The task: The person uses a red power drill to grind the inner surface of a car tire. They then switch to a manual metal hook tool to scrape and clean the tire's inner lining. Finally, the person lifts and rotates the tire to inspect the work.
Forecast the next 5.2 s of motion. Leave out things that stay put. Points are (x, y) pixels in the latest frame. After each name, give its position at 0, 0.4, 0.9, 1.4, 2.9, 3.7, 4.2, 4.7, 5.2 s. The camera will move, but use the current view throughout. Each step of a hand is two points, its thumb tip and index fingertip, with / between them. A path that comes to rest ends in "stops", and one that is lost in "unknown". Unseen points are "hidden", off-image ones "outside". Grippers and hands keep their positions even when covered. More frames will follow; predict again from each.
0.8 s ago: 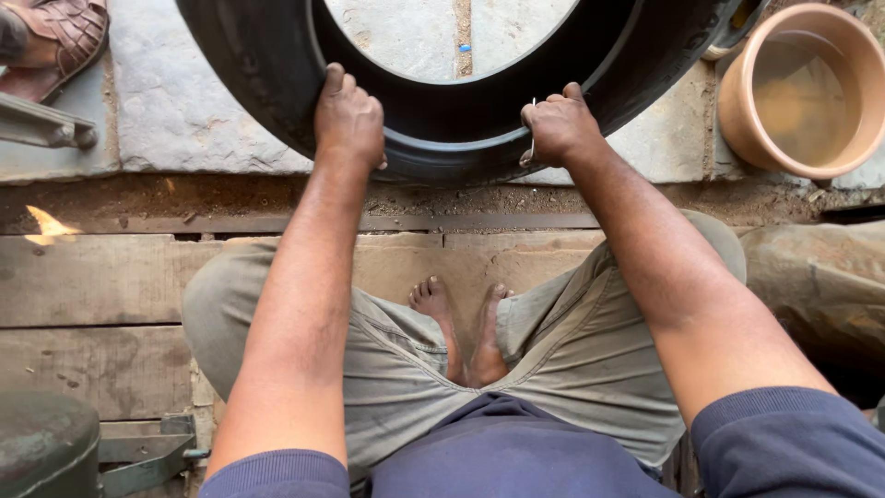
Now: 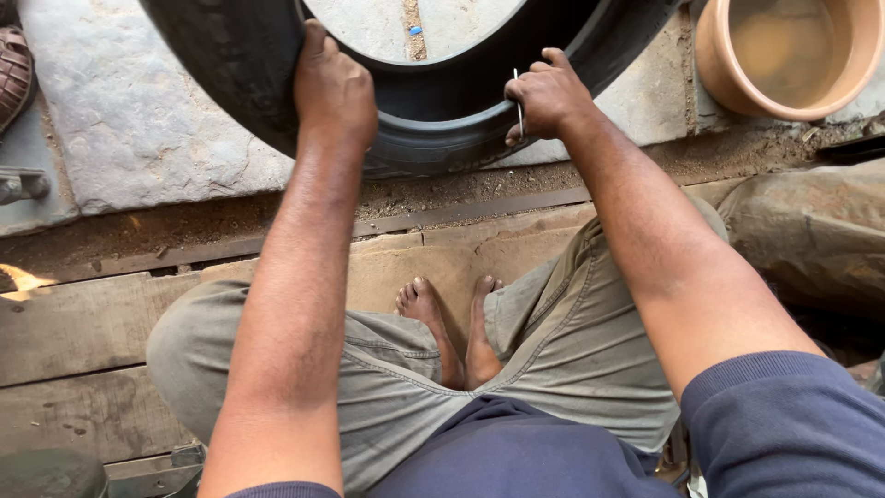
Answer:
black car tire: (415, 80) (378, 84) (339, 86) (382, 75) (462, 6) (401, 94) (382, 88) (374, 99) (379, 105)
thin metal hook tool: (519, 108) (498, 112) (467, 88) (480, 120) (490, 168) (454, 194) (436, 220) (421, 240) (424, 213)
left hand: (354, 87)/(343, 106) (347, 160)/(313, 128) (338, 185)/(291, 155) (348, 173)/(310, 159) (401, 180)/(377, 156) (393, 192)/(358, 189) (388, 209)/(357, 227) (379, 223)/(356, 240) (374, 262)/(358, 236)
right hand: (509, 148)/(513, 107) (494, 152)/(505, 110) (483, 139)/(481, 115) (486, 136)/(488, 126) (463, 179)/(496, 158) (443, 184)/(465, 188) (424, 205)/(450, 214) (415, 219)/(434, 229) (428, 209)/(432, 210)

